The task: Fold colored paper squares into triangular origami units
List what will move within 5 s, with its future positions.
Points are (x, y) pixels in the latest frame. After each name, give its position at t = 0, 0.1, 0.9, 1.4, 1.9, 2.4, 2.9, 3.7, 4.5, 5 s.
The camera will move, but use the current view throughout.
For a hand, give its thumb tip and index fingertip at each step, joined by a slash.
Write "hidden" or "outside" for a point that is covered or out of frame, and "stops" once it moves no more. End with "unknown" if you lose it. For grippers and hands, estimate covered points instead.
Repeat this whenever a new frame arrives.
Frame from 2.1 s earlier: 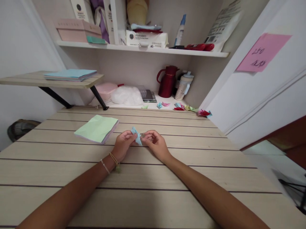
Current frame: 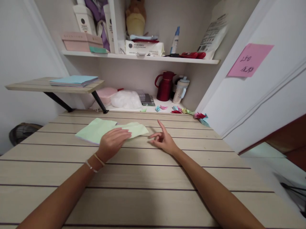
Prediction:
light green origami paper: (132, 130) (136, 134) (140, 133) (138, 134) (140, 132) (141, 131) (142, 127) (137, 134) (140, 135) (145, 139)
left hand: (127, 139)/(131, 137) (131, 144)/(135, 142) (134, 140)/(135, 141) (135, 141)/(133, 137) (134, 138)/(134, 137) (134, 138)/(131, 136) (138, 144)/(136, 134) (138, 147)/(138, 137) (139, 145)/(130, 127) (137, 143)/(139, 141)
right hand: (153, 142)/(159, 122) (151, 148)/(155, 123) (152, 140)/(152, 140) (148, 142)/(148, 138) (149, 139)/(148, 140) (150, 138)/(150, 136) (152, 137)/(157, 124) (143, 153)/(140, 142) (143, 146)/(142, 142) (146, 143)/(145, 143)

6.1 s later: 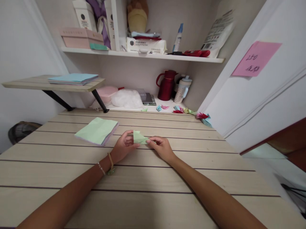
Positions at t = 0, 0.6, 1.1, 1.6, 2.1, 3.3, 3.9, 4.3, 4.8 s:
light green origami paper: (140, 138) (143, 141) (146, 147) (146, 150) (145, 153) (145, 154) (142, 145) (146, 144) (145, 141)
left hand: (139, 144)/(135, 134) (138, 145)/(138, 143) (138, 147)/(139, 144) (140, 141)/(142, 144) (142, 143)/(141, 148) (142, 144)/(140, 148) (137, 140)/(136, 139) (140, 147)/(139, 143) (138, 140)/(137, 139)
right hand: (148, 142)/(146, 141) (148, 145)/(149, 146) (147, 147)/(145, 142) (150, 146)/(145, 144) (149, 151)/(142, 145) (149, 149)/(141, 143) (148, 144)/(147, 143) (149, 141)/(152, 141) (151, 139)/(150, 138)

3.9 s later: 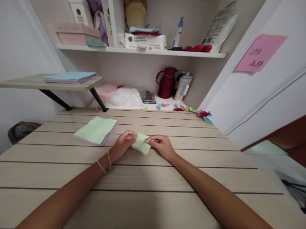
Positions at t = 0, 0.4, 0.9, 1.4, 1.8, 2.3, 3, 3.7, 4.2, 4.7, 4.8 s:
light green origami paper: (142, 144) (146, 143) (145, 140) (141, 138) (143, 137) (143, 141) (141, 138) (139, 142) (139, 141) (145, 140) (144, 140)
left hand: (137, 139)/(136, 138) (140, 146)/(139, 142) (138, 139)/(137, 138) (135, 137)/(132, 133) (139, 144)/(139, 135) (140, 147)/(139, 139) (139, 142)/(138, 139) (140, 144)/(140, 142) (143, 146)/(142, 145) (141, 143)/(140, 135) (139, 141)/(141, 134)
right hand: (148, 143)/(147, 142) (149, 140)/(153, 140) (151, 138)/(150, 137) (149, 140)/(145, 135) (148, 143)/(145, 138) (149, 143)/(146, 143) (148, 140)/(146, 139) (146, 146)/(142, 141) (144, 147)/(142, 142) (151, 139)/(149, 137) (150, 140)/(148, 137)

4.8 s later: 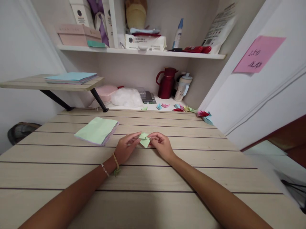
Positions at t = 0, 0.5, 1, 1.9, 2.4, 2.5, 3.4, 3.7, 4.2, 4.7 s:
light green origami paper: (144, 140) (146, 141) (143, 147) (139, 145) (140, 146) (140, 146) (142, 142) (143, 145) (142, 141) (139, 142)
left hand: (140, 141)/(142, 134) (141, 146)/(142, 143) (141, 144)/(142, 138) (138, 138)/(137, 138) (140, 143)/(138, 142) (141, 143)/(139, 143) (139, 142)/(141, 142) (140, 143)/(140, 138) (141, 146)/(142, 139) (139, 143)/(141, 142)
right hand: (150, 140)/(148, 137) (148, 145)/(144, 135) (145, 146)/(143, 138) (147, 146)/(142, 142) (146, 148)/(143, 144) (145, 149)/(143, 146) (147, 141)/(146, 142) (148, 141)/(147, 139) (146, 147)/(144, 139) (146, 144)/(143, 144)

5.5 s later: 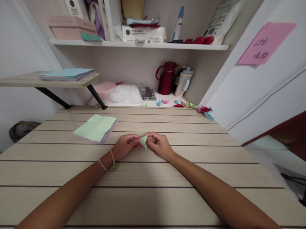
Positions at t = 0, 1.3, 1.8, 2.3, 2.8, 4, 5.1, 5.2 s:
light green origami paper: (144, 141) (141, 143) (142, 138) (141, 139) (142, 137) (196, 117) stops
light green origami paper: (95, 127) (95, 127) (95, 127) (95, 127) (95, 127) (97, 123) (145, 129) (147, 126)
left hand: (140, 141)/(143, 140) (140, 141)/(140, 142) (137, 136)/(138, 134) (141, 141)/(142, 139) (140, 138)/(140, 137) (108, 129)/(106, 128) (135, 146)/(134, 135) (135, 141)/(131, 127)
right hand: (147, 142)/(143, 138) (145, 143)/(143, 141) (146, 140)/(146, 140) (145, 140)/(144, 137) (145, 142)/(144, 137) (195, 120)/(205, 113) (152, 138)/(150, 131) (154, 133)/(153, 130)

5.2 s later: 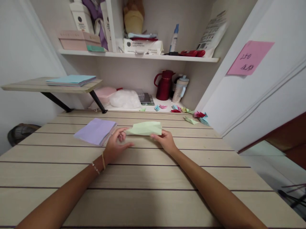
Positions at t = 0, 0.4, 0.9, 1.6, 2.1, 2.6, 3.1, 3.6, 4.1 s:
light green origami paper: (144, 129) (140, 132) (137, 127) (137, 133) (138, 133) (140, 136) (138, 133) (140, 135) (143, 141)
left hand: (133, 144)/(129, 131) (135, 139)/(132, 132) (129, 134)/(122, 133) (138, 148)/(136, 138) (136, 142)/(129, 132) (135, 140)/(137, 140) (136, 142)/(136, 138) (136, 140)/(134, 136) (137, 143)/(136, 144)
right hand: (152, 137)/(150, 134) (147, 140)/(145, 137) (151, 134)/(154, 131) (146, 143)/(143, 139) (146, 140)/(146, 133) (144, 145)/(144, 137) (147, 140)/(146, 141) stops

